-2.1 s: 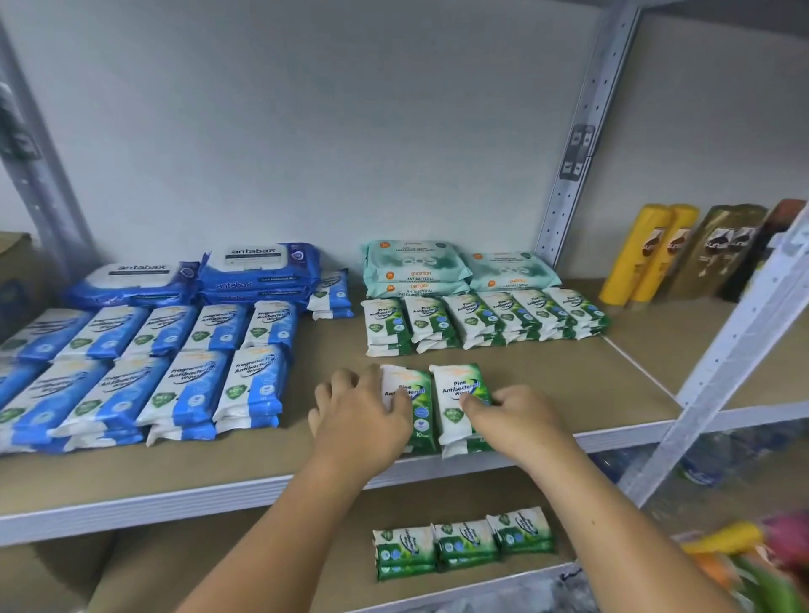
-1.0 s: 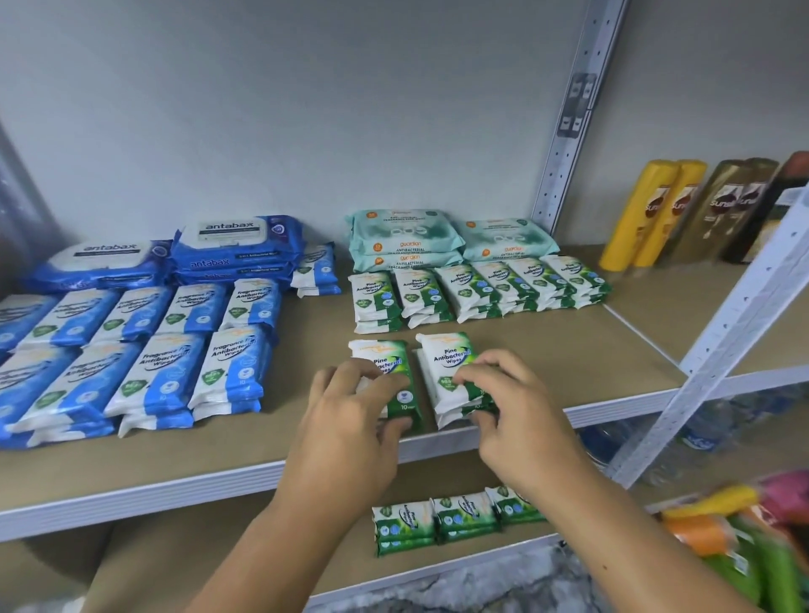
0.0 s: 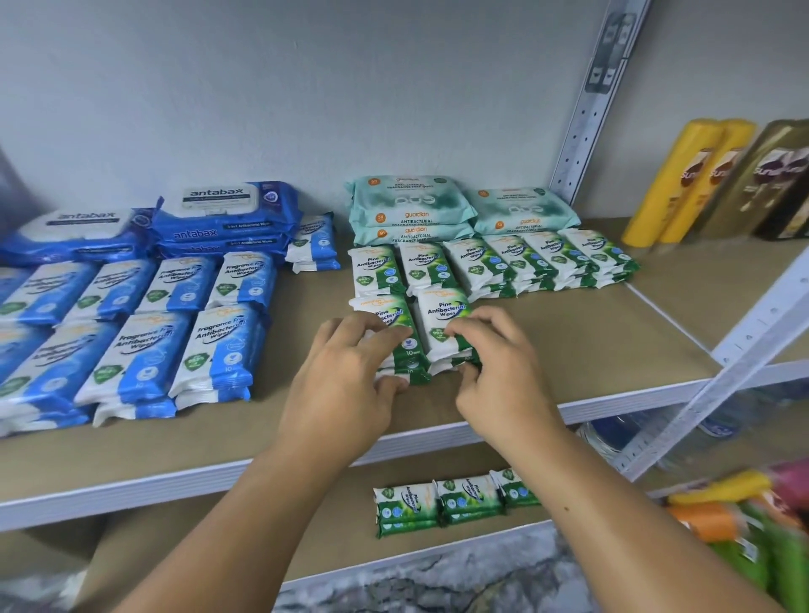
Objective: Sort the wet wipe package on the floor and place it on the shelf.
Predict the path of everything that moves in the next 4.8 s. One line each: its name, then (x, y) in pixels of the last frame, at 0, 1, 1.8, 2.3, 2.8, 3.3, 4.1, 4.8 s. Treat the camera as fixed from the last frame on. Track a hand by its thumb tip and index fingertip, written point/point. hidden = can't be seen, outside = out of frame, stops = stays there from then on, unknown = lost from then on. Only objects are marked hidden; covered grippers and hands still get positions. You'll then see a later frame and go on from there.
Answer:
stack of green-white wipe packs: (406, 507) (406, 507) (418, 505) (405, 524) (391, 597) (431, 591) (549, 365) (544, 363)
stack of green-white wipe packs: (468, 498) (468, 498) (462, 497) (460, 496) (458, 577) (538, 597) (622, 357) (596, 354)
left hand: (398, 379)/(404, 327) (431, 544)/(435, 544) (408, 505)/(409, 486) (398, 521)/(393, 519) (377, 589)/(381, 583) outside/(416, 591) (564, 355)/(549, 374) (564, 349)/(509, 347)
right hand: (474, 368)/(445, 327) (504, 555)/(501, 534) (460, 483)/(460, 507) (449, 484)/(468, 503) (444, 571)/(460, 578) (519, 601)/(535, 582) (630, 349)/(650, 326) (612, 337)/(620, 314)

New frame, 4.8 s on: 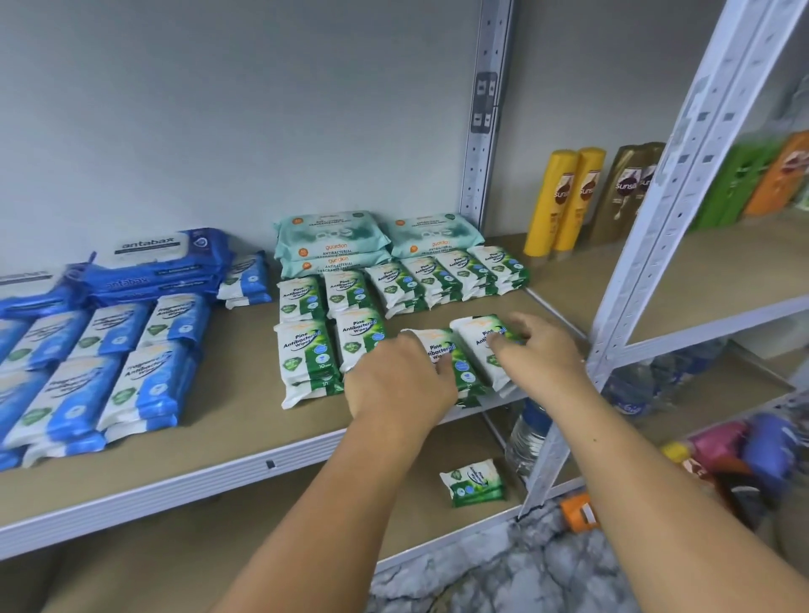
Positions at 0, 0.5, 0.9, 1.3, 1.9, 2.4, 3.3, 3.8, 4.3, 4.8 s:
stack of green-white wipe packs: (442, 363) (440, 365) (437, 357) (425, 334) (421, 326) stops
stack of green-white wipe packs: (490, 350) (492, 352) (485, 343) (465, 323) stops
stack of green-white wipe packs: (473, 483) (473, 483) (473, 483) (473, 483) (473, 483) (473, 483) (473, 483) (471, 480) (458, 484) (466, 519)
left hand: (446, 347)/(408, 352) (464, 415)/(454, 365) (448, 391)/(447, 358) (433, 363)/(435, 335) (429, 356)/(431, 327) (409, 386)/(422, 368) (395, 474)/(388, 450) (408, 505)/(394, 484) (405, 509)/(394, 485) (395, 539)/(397, 523)
right hand: (491, 334)/(504, 314) (529, 397)/(495, 355) (517, 372)/(487, 343) (492, 352)/(466, 323) (486, 348)/(461, 311) (524, 382)/(518, 341) (494, 475)/(502, 495) (474, 471)/(484, 495) (459, 475)/(476, 473) (466, 508)/(471, 513)

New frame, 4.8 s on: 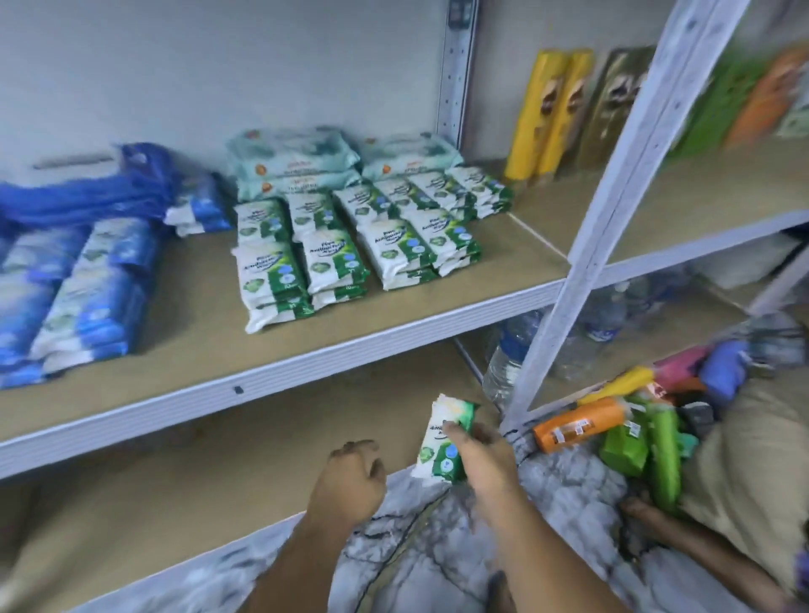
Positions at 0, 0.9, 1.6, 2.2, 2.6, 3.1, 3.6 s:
stack of green-white wipe packs: (445, 439) (525, 272) (524, 259) (522, 260) (523, 262) (493, 237) (477, 224)
left hand: (376, 462)/(377, 448) (438, 307)/(440, 271) (424, 262)/(420, 236) (412, 266)/(407, 238) (416, 290)/(411, 256) (415, 290)/(409, 250) (412, 291)/(407, 250)
right hand: (445, 429)/(449, 434) (516, 250)/(537, 256) (533, 236)/(546, 216) (527, 264)/(522, 240) (564, 286)/(528, 254) (519, 267)/(494, 235) (499, 261)/(476, 227)

